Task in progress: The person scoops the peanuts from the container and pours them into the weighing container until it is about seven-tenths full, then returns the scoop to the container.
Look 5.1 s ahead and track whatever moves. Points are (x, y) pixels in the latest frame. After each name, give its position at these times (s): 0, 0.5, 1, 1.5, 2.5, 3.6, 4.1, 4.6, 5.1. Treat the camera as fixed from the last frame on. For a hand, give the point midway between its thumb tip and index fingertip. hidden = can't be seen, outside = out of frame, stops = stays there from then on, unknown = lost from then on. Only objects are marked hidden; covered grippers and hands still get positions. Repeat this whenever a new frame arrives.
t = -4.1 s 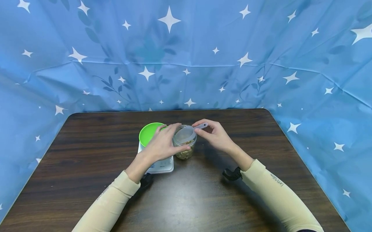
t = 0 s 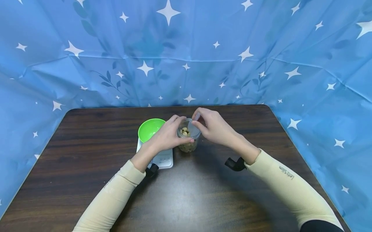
translucent plastic scoop: (194, 127) (193, 127) (192, 126) (191, 125) (193, 123) (195, 121) stops
right hand: (195, 122) (195, 120) (192, 121) (192, 120) (198, 116) (203, 113) (205, 113) (207, 112) (209, 111)

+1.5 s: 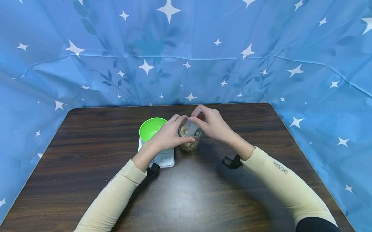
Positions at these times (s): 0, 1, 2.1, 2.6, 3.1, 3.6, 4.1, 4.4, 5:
translucent plastic scoop: (192, 124) (194, 122) (196, 120) (197, 119) stops
right hand: (193, 119) (199, 115) (205, 112) (206, 111) (208, 110) (210, 110) stops

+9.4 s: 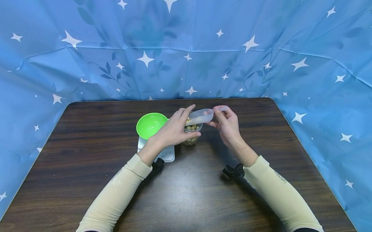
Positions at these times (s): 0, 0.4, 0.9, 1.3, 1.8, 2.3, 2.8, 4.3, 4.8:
translucent plastic scoop: (204, 115) (205, 115) (207, 113) (206, 113) (205, 114) (203, 114) (197, 115) (186, 117) (183, 118)
small bunch of peanuts: (190, 121) (190, 120) (191, 119) (190, 118) (188, 119) (186, 120) (182, 121) (171, 126) (169, 127)
left hand: (201, 119) (200, 119) (197, 120) (194, 121) (185, 122) (179, 125) (174, 124) (171, 123) (171, 124)
right hand: (217, 108) (217, 108) (221, 106) (220, 105) (218, 105) (216, 106) (212, 107) (198, 108) (194, 109)

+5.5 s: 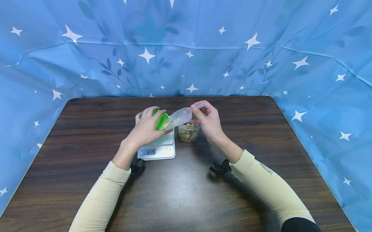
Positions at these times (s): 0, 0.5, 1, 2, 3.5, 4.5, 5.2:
translucent plastic scoop: (183, 116) (181, 114) (189, 109) (196, 113) (190, 116) stops
small bunch of peanuts: (168, 124) (168, 122) hidden hidden (152, 125) stops
left hand: (172, 121) (172, 121) (173, 121) (187, 118) (189, 119) (192, 119) (192, 120)
right hand: (194, 107) (192, 107) (202, 102) (199, 107) (189, 118) (186, 117) (188, 115)

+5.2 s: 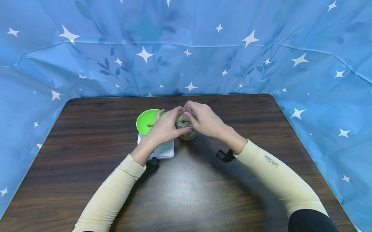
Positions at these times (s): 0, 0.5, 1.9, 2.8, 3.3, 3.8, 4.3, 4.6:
right hand: (186, 114) (190, 109) (193, 106) (194, 106) (197, 104) (194, 106) (198, 106) (200, 105)

